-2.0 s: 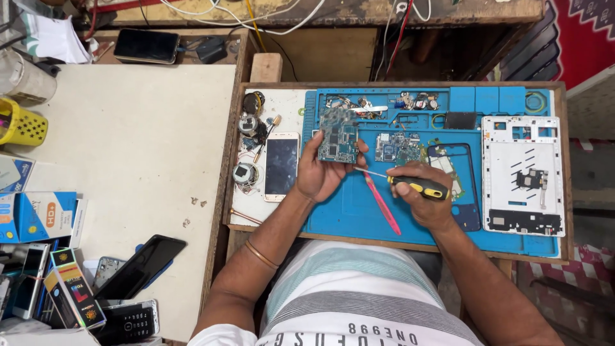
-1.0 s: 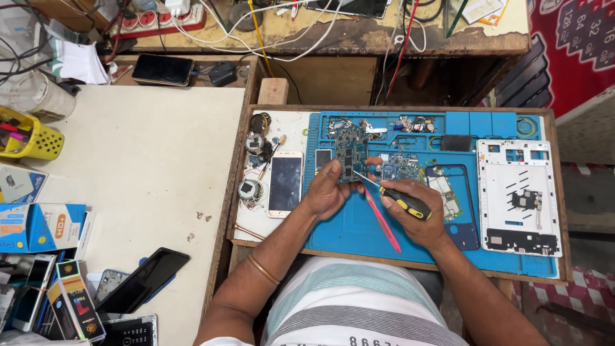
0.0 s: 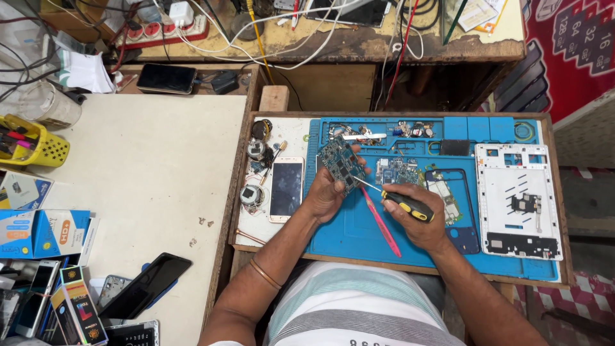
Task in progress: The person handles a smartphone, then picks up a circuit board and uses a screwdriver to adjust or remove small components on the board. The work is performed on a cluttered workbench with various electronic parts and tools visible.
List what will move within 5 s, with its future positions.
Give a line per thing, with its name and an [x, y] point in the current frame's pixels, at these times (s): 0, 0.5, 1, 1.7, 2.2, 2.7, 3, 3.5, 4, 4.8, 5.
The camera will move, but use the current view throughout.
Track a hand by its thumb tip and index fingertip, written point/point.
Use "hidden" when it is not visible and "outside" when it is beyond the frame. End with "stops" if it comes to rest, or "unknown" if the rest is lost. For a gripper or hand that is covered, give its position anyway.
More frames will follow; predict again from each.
black and yellow screwdriver: [398, 201] [399, 203] [399, 201] [402, 198] [402, 195] [401, 199] [401, 200] [410, 191] stops
left hand: [342, 186]/[356, 149] [342, 188]/[354, 150] [342, 183]/[352, 148] [353, 188]/[347, 148] [363, 194]/[346, 148] [364, 187]/[341, 147] [365, 187]/[342, 149] [366, 186]/[344, 148] stops
right hand: [387, 205]/[385, 188] [388, 207]/[386, 190] [389, 205]/[386, 189] [392, 201]/[388, 187] [390, 199]/[389, 182] [389, 202]/[389, 186] [390, 202]/[388, 186] [398, 191]/[397, 177] stops

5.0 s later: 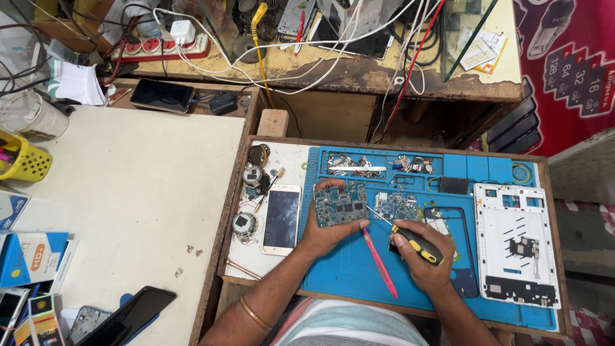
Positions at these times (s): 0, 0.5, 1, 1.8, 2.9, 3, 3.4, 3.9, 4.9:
blue-green circuit board with black chips: [340, 204] [350, 211] [355, 213] [358, 218] [347, 211] [348, 213] [348, 217] [347, 217] [344, 209]
black and yellow screwdriver: [408, 239] [416, 233] [418, 238] [412, 231] [430, 233] [424, 237] [403, 250] [400, 252] [413, 244]
left hand: [365, 225]/[345, 184] [372, 232]/[356, 192] [373, 230]/[363, 197] [364, 215]/[367, 204] [371, 235]/[355, 192] [370, 236]/[354, 192] [370, 239]/[355, 196] [370, 237]/[353, 198] [353, 230]/[365, 197]
right hand: [398, 238]/[398, 222] [407, 232]/[406, 217] [412, 231]/[412, 224] [409, 222]/[406, 212] [417, 229]/[418, 214] [413, 234]/[414, 218] [391, 250]/[395, 233] [386, 252]/[390, 236] [400, 241]/[404, 227]

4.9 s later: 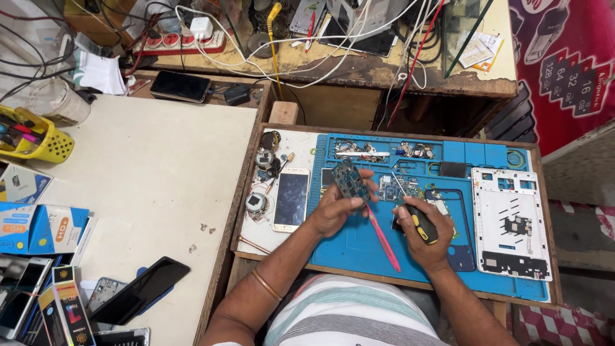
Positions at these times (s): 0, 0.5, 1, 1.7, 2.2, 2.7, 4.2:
left hand: [359, 201]/[370, 174] [337, 175]/[382, 186] [345, 188]/[369, 167] [330, 174]/[368, 170] [358, 188]/[349, 151] [364, 198]/[356, 161] [369, 205]/[361, 166]

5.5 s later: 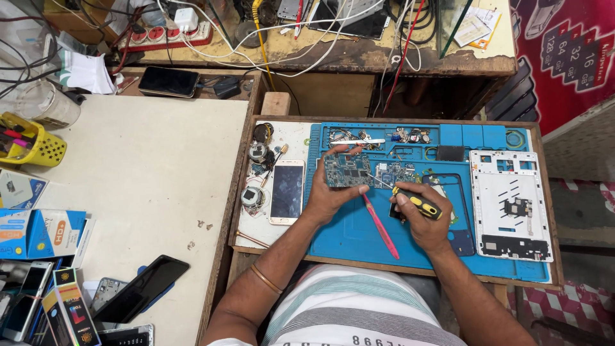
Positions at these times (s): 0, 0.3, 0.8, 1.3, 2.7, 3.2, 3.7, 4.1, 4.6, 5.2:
black and yellow screwdriver: [409, 199] [410, 199] [407, 202] [409, 198] [412, 197] [413, 197] [395, 214] [389, 216] stops
left hand: [366, 190]/[348, 148] [364, 188]/[346, 146] [365, 192]/[348, 152] [366, 193]/[350, 154] [361, 187]/[344, 148] [346, 178]/[335, 139] [313, 156]/[351, 163] [331, 163]/[366, 174] [331, 162]/[367, 173] [336, 167]/[363, 167]
right hand: [400, 198]/[398, 185] [401, 198]/[399, 186] [397, 202]/[395, 189] [403, 196]/[398, 186] [402, 196]/[400, 183] [402, 195]/[401, 182] [385, 217]/[388, 199] [377, 220]/[380, 201] [378, 217]/[379, 199] [379, 216]/[380, 199]

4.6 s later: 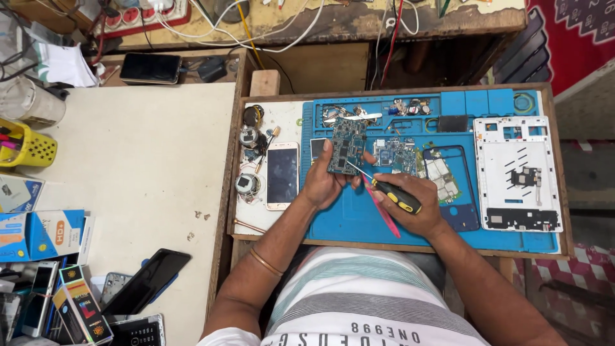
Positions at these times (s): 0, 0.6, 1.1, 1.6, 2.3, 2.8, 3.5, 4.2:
blue-green circuit board with black chips: [347, 146] [345, 146] [335, 142] [333, 144] [337, 150] [341, 154] [335, 150] [336, 147]
black and yellow screwdriver: [388, 191] [390, 191] [390, 189] [394, 188] [398, 188] [403, 184] stops
left hand: [325, 140]/[364, 149] [330, 145]/[360, 143] [333, 153]/[348, 125] [351, 162]/[342, 126] [359, 170]/[344, 129] [363, 176]/[348, 132] [359, 170]/[343, 128] [359, 168]/[344, 127]
right hand: [378, 195]/[377, 176] [378, 194]/[379, 176] [380, 192]/[379, 176] [383, 190]/[382, 173] [388, 189]/[387, 172] [393, 186]/[390, 172] [393, 181]/[392, 166] [394, 181]/[393, 168]

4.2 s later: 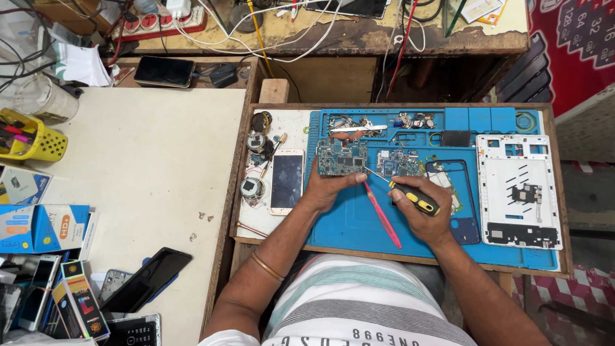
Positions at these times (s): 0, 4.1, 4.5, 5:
blue-green circuit board with black chips: [341, 157] [393, 165] [396, 162] [389, 167]
black and yellow screwdriver: [407, 193] [438, 178] [439, 179] [434, 181]
right hand: [397, 192]/[396, 179] [425, 172]/[420, 169] [426, 171]/[422, 168] [419, 174]/[416, 172]

